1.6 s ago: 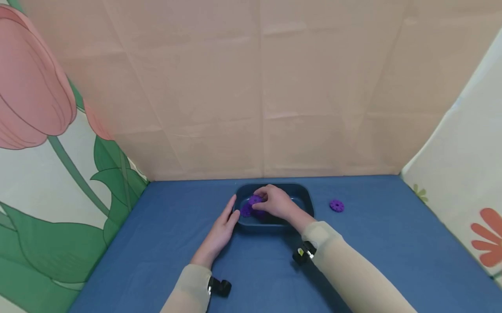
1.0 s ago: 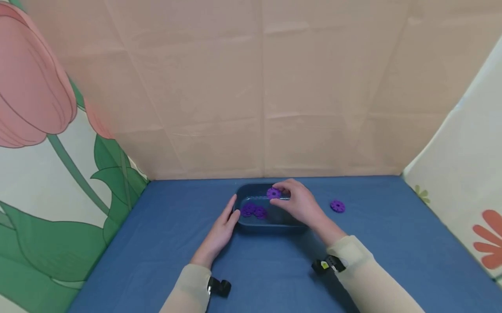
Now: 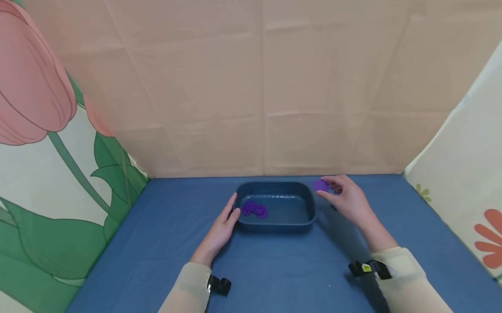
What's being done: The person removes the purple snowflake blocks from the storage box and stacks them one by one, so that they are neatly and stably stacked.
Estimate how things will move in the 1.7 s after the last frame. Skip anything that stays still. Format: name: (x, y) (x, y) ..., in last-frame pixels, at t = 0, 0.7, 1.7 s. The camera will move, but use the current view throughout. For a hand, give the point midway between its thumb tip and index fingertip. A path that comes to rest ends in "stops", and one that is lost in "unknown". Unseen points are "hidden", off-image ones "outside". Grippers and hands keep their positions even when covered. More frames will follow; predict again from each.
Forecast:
purple snowflake block: (321, 186) (337, 192) (338, 201)
right hand: (329, 187) (346, 192) (347, 202)

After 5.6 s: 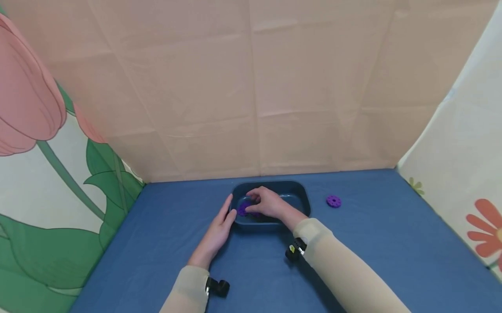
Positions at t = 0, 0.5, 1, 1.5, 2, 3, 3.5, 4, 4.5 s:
purple snowflake block: (246, 205) (246, 206) (246, 207) (246, 208) (246, 207) (267, 189) (285, 189) (313, 187) (330, 188)

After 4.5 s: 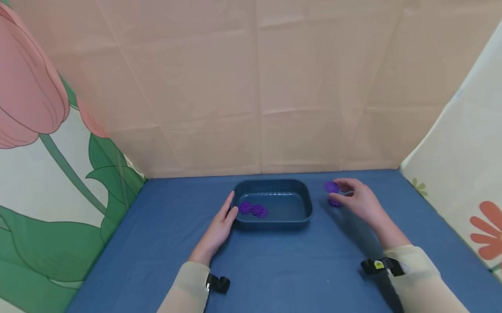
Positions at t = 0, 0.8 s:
purple snowflake block: (332, 187) (336, 197)
right hand: (342, 188) (347, 198)

